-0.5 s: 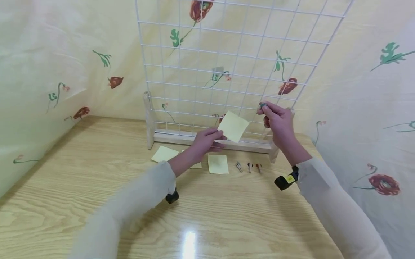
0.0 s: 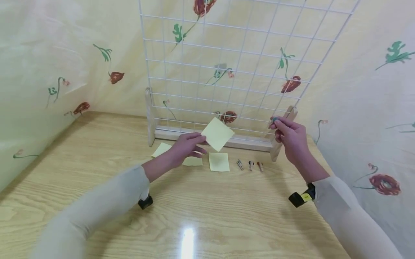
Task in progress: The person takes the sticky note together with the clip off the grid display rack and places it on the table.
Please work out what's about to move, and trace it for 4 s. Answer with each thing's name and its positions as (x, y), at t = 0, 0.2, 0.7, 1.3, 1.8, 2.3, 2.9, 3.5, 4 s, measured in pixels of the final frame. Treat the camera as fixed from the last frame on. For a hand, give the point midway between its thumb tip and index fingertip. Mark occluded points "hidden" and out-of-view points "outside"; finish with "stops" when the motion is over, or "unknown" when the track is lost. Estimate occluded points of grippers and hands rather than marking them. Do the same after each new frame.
yellow sticky note: (217, 135) (209, 138) (183, 150) (162, 165) (160, 173) (159, 178) stops
small clip with teal decoration: (273, 120) (273, 131) (267, 148) (269, 164) (265, 172) (262, 177) stops
left hand: (213, 138) (203, 141) (178, 153) (155, 165) (155, 168) stops
right hand: (278, 119) (279, 130) (273, 148) (275, 163) (272, 172) (270, 175) (271, 174) (271, 174) (273, 170)

